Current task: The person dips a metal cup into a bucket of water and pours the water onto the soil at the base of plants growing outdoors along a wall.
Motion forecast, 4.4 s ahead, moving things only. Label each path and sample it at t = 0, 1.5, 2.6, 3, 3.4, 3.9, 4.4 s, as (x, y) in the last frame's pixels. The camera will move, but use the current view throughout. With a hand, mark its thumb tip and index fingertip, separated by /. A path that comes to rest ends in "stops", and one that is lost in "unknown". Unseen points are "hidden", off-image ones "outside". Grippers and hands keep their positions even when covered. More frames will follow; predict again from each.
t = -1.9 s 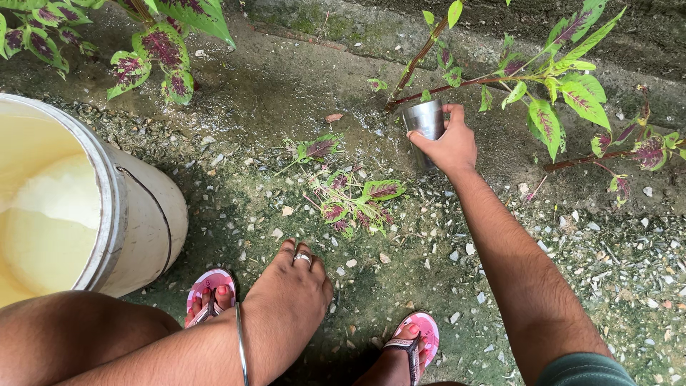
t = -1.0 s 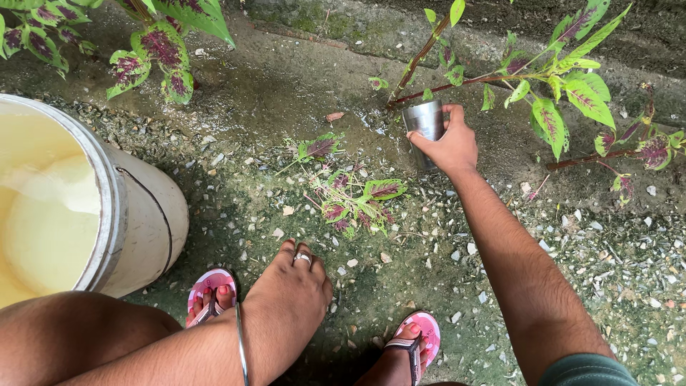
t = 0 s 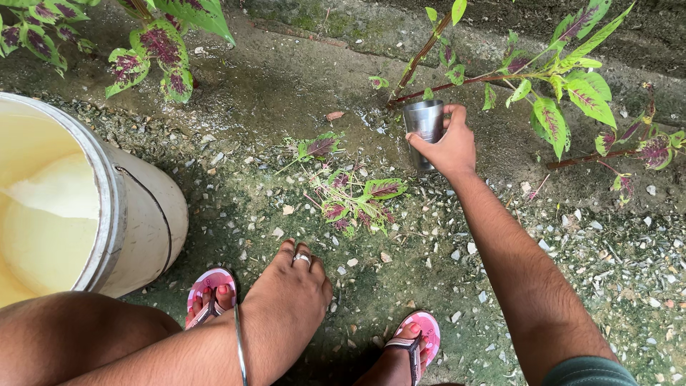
stainless steel cup: (424, 128) (403, 179) (357, 229) (357, 236) stops
left hand: (294, 324)/(314, 279) (359, 160)/(361, 153) (327, 129)/(330, 101) (331, 122)/(328, 88) (336, 130)/(334, 106) (336, 135)/(337, 112) (328, 128)/(328, 94)
right hand: (410, 138)/(447, 110) (367, 211)/(438, 166) (343, 277)/(400, 203) (338, 278)/(399, 202) (333, 285)/(398, 204) (330, 281)/(395, 198) (328, 281)/(392, 199)

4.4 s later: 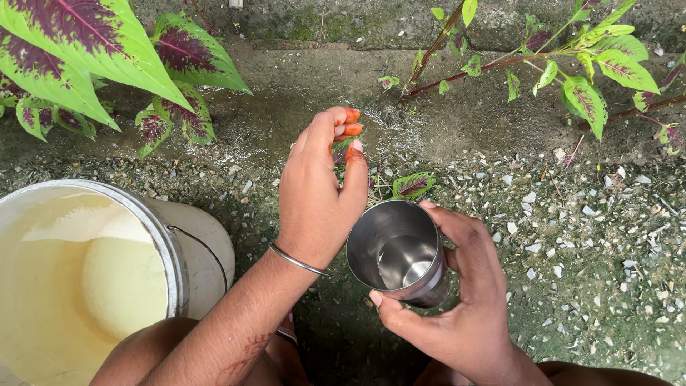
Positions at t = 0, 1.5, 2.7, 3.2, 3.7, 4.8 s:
left hand: (354, 148)/(348, 116) (356, 144)/(350, 110) (356, 141)/(349, 100) (361, 139)/(350, 107) (367, 143)/(355, 112) (361, 143)/(355, 109)
right hand: (381, 293)/(428, 207) (381, 288)/(432, 202) (384, 284)/(437, 200) (387, 288)/(442, 201) (386, 288)/(440, 202) (378, 292)/(428, 209)

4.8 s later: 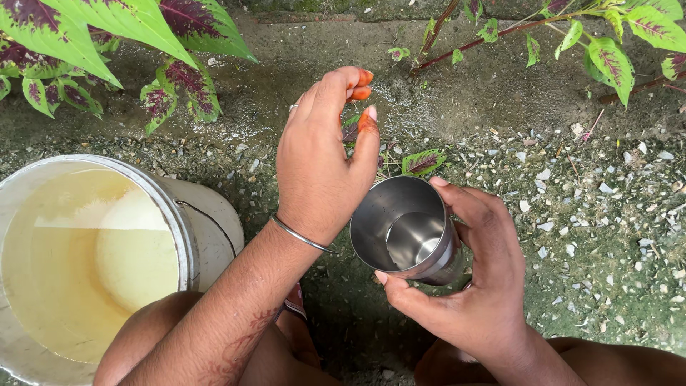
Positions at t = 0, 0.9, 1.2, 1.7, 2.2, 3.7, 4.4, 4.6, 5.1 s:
stainless steel cup: (405, 229) (417, 219) (410, 224) (400, 233) (411, 218) (394, 222) (467, 94) (465, 94) (458, 97)
left hand: (367, 116)/(361, 79) (367, 117)/(361, 80) (369, 121)/(361, 82) (371, 121)/(362, 81) (362, 123)/(354, 81) (357, 112)/(345, 74) (371, 171)/(359, 120) (364, 175)/(359, 102) (380, 206)/(408, 139)
right hand: (387, 272)/(439, 184) (400, 265)/(455, 178) (398, 267)/(445, 183) (394, 277)/(434, 190) (394, 259)/(443, 175) (380, 264)/(426, 175) (441, 101)/(503, 66) (445, 114)/(492, 70) (444, 120)/(476, 75)

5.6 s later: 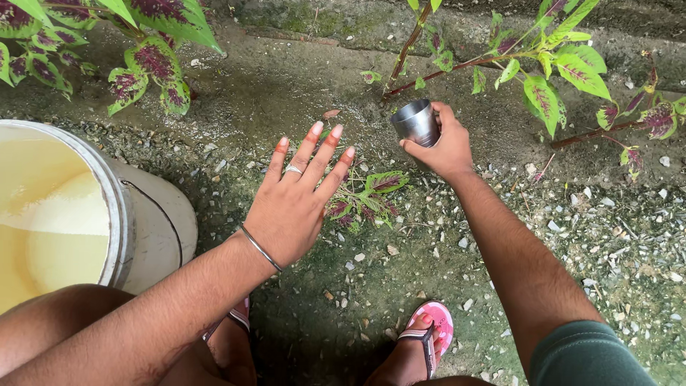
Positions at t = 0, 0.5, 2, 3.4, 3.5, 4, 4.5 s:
stainless steel cup: (416, 125) (418, 121) (417, 128) (420, 126) (420, 123) (391, 117) (328, 118)
left hand: (322, 207)/(350, 150) (313, 211)/(341, 152) (290, 239)/(312, 187) (309, 235)/(317, 190) (309, 236)/(317, 191) (313, 219)/(316, 167) (324, 179)/(288, 119)
right hand: (403, 144)/(432, 107) (405, 138)/(432, 102) (401, 133)/(435, 101) (405, 129)/(436, 97) (406, 127)/(440, 95) (377, 135)/(403, 93) (317, 151)/(338, 91)

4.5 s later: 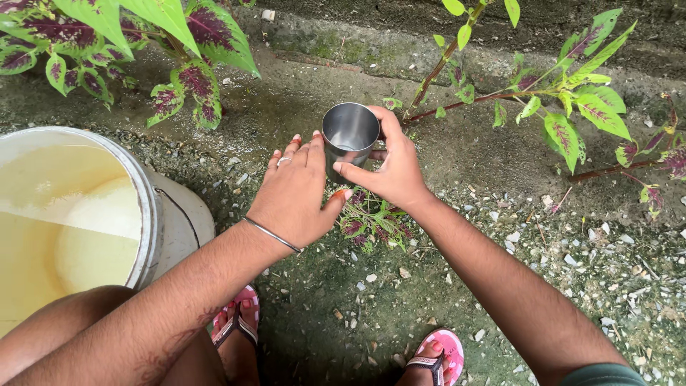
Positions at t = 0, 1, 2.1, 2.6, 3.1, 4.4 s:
stainless steel cup: (350, 136) (332, 149) (423, 147) (431, 148) (429, 138) (427, 138)
left hand: (344, 195)/(312, 136) (351, 184)/(311, 132) (349, 214)/(306, 162) (349, 213)/(322, 169) (351, 215)/(327, 177) (353, 220)/(336, 191)
right hand: (338, 167)/(361, 111) (323, 190)/(351, 116) (408, 178)/(438, 153) (420, 169)/(448, 151) (419, 160)/(445, 143) (417, 159)/(443, 143)

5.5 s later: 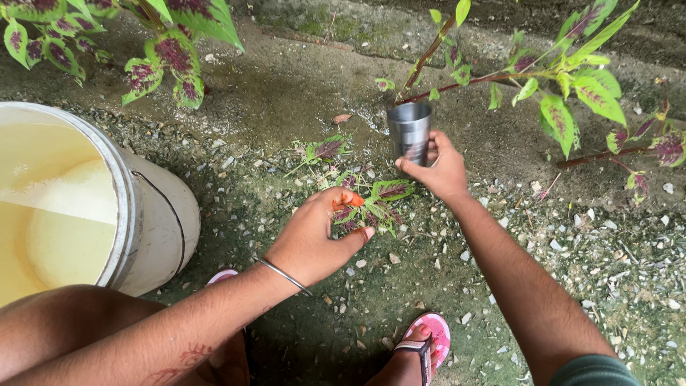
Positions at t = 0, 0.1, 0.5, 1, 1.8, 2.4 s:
stainless steel cup: (411, 133) (400, 140) (342, 146) (311, 127) outside (92, 233)
left hand: (369, 233)/(355, 204) (368, 234)/(354, 205) (344, 201)/(305, 147) (328, 156)/(279, 100) (54, 204)/outside (94, 262)/(63, 223)
right hand: (400, 165)/(423, 139) (390, 171)/(412, 144) (337, 196)/(352, 149) (312, 167)/(327, 108) (31, 211)/outside (88, 215)/(88, 167)

